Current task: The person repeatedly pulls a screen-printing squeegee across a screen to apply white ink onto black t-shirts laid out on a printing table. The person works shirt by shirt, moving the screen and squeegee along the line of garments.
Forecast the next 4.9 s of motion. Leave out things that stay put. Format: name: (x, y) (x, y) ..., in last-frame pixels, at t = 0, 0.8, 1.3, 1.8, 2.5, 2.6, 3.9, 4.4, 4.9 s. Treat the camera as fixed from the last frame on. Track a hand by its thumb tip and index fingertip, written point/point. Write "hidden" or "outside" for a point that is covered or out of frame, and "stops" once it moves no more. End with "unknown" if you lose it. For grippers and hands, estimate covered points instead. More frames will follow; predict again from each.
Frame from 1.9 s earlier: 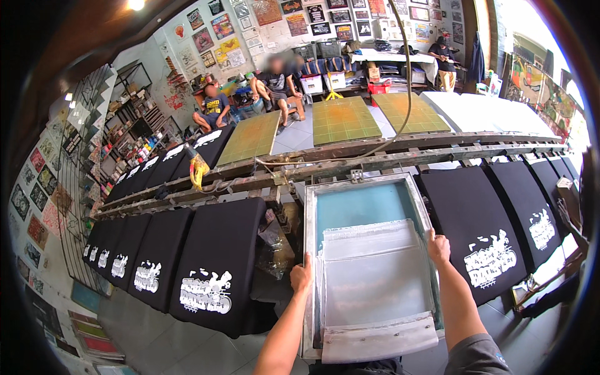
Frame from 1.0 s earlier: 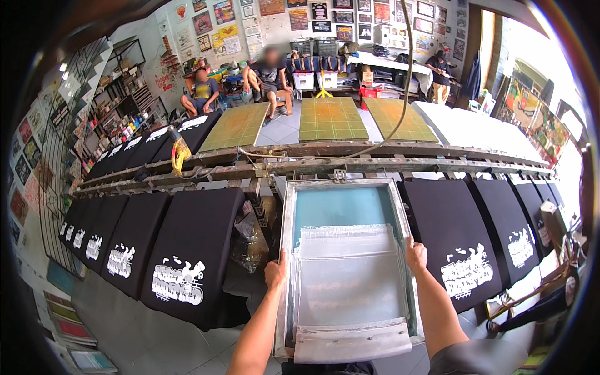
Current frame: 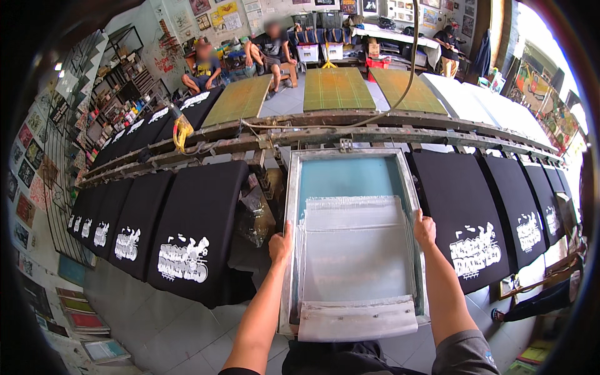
wide metal squeegee: (358, 320) (358, 320) (358, 320) (358, 320) (362, 318) (361, 318) (362, 261) (360, 314) (358, 273)
left hand: (290, 221)/(286, 238) (289, 221)/(287, 238) (283, 219)/(283, 236) (257, 254)/(256, 256) (335, 332)/(329, 314) (330, 331)/(328, 313) (318, 263)/(324, 254) (314, 325)/(323, 313) (314, 278)/(324, 270)
right hand: (419, 210)/(417, 221) (420, 208)/(417, 222) (421, 206)/(420, 221) (400, 283)/(410, 283) (402, 326)/(400, 312) (403, 325)/(401, 311) (409, 263)/(407, 257) (410, 315)/(408, 306) (403, 271)/(402, 265)

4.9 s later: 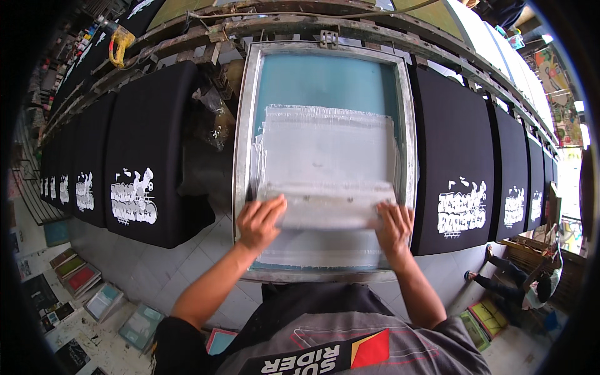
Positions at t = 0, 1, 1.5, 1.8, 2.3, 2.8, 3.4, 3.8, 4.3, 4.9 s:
aluminium screen-printing frame with blue mesh: (326, 156) (326, 156) (328, 159) (325, 154) (402, 179) (443, 198) (443, 169) (441, 164) stops
wide metal squeegee: (326, 207) (323, 269) (324, 266) (324, 263) (388, 287) (434, 288) (448, 257) (448, 251) stops
left hand: (271, 212)/(283, 204) (290, 285)/(276, 258) (231, 242)/(229, 263) (235, 222)/(238, 233) (329, 257)/(318, 252) (397, 265)/(384, 266) (406, 233)/(391, 223) (404, 227)/(386, 218) (407, 226)/(389, 218) (406, 228)/(391, 223)
right hand: (381, 212)/(381, 206) (378, 284)/(380, 263) (416, 243)/(414, 243) (421, 224)/(417, 221) (464, 259)/(457, 256) (490, 258)/(483, 258) (499, 224)/(491, 225) (498, 221)/(490, 222) (495, 221)/(488, 221) (471, 266)/(475, 252)

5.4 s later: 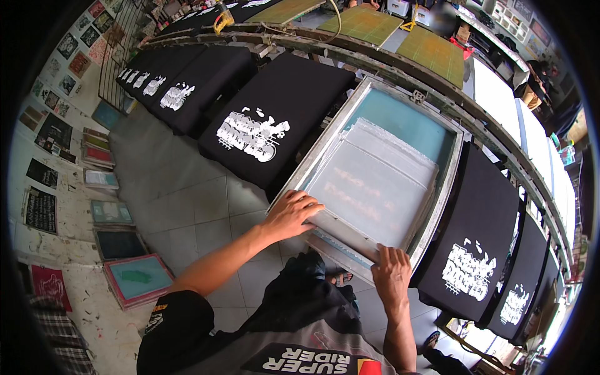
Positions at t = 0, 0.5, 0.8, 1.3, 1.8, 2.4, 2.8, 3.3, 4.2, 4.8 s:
aluminium screen-printing frame with blue mesh: (375, 174) (375, 174) (375, 174) (375, 174) (375, 174) (375, 174) (375, 174) (375, 174) (376, 176) (389, 184)
wide metal squeegee: (341, 234) (348, 240) (349, 239) (393, 158) (342, 245) (339, 249) (383, 181) (350, 229) (338, 247) (345, 260)
left hand: (314, 228)/(320, 209) (310, 219)/(318, 213) (308, 212)/(318, 212) (357, 140)/(364, 135) (306, 219)/(318, 213) (306, 228)/(313, 221) (342, 159)/(352, 155) (304, 202)/(321, 200) (284, 186)/(281, 210) (307, 186)/(296, 195)
right hand: (379, 266)/(381, 247) (388, 267)/(391, 260) (386, 264)/(389, 259) (429, 184)/(430, 179) (384, 271)/(388, 264) (375, 279)/(380, 270) (413, 204)/(420, 200) (389, 257)/(391, 246) (423, 264)/(415, 271) (441, 268)/(427, 276)

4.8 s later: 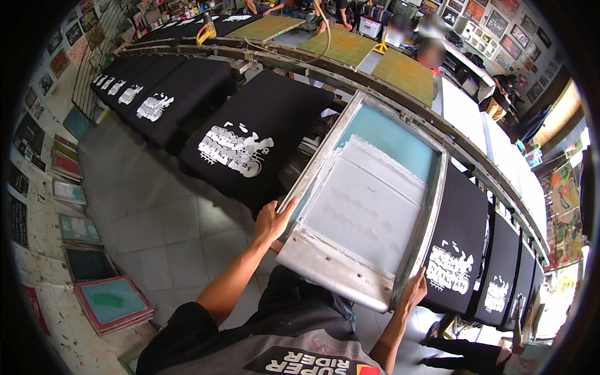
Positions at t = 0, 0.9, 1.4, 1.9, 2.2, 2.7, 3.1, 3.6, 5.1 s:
aluminium screen-printing frame with blue mesh: (369, 197) (436, 266) (439, 249) (443, 243) (440, 243) (439, 241) stops
wide metal squeegee: (337, 269) (413, 336) (428, 316) (435, 308) (434, 305) stops
left hand: (296, 200)/(282, 210) (389, 291)/(378, 293) (396, 273)/(385, 276) (403, 264)/(391, 268) (402, 264)/(390, 268) (402, 260)/(389, 256) (399, 255)/(390, 251) stops
right hand: (424, 268)/(412, 278) (469, 322)/(459, 328) (476, 299)/(467, 303) (478, 293)/(470, 298) (474, 296)/(467, 298) (472, 292)/(472, 289) (476, 274)/(480, 269) stops

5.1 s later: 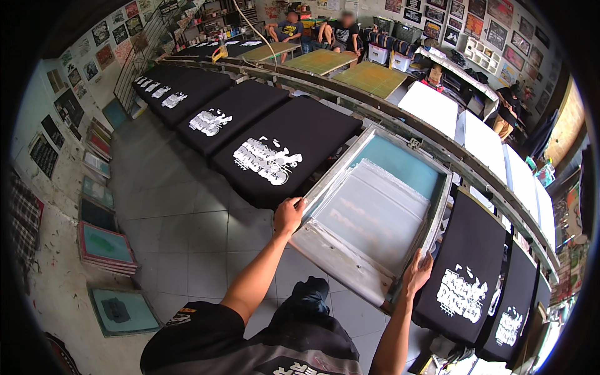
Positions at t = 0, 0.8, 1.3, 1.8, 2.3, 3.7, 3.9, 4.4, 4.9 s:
right hand: (420, 250)/(427, 251) (424, 251)/(435, 255) (421, 250)/(437, 255) (423, 251)/(437, 254) (423, 251)/(438, 253) (424, 254)/(438, 256) (423, 252)/(438, 256) (426, 251)/(440, 253) (425, 250)/(437, 250)

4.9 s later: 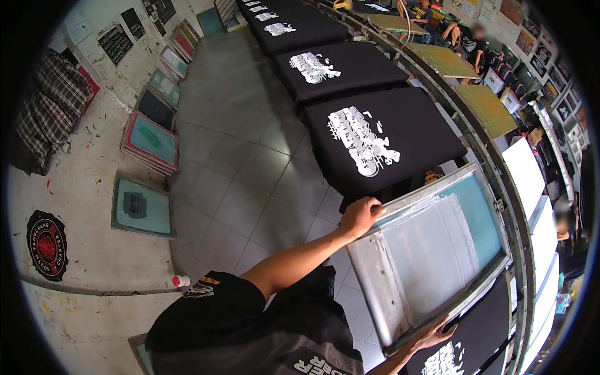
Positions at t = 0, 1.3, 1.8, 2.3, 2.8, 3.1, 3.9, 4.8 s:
aluminium screen-printing frame with blue mesh: (429, 251) (435, 246) (443, 247) stops
right hand: (448, 316)/(456, 321) (447, 326)/(452, 331) stops

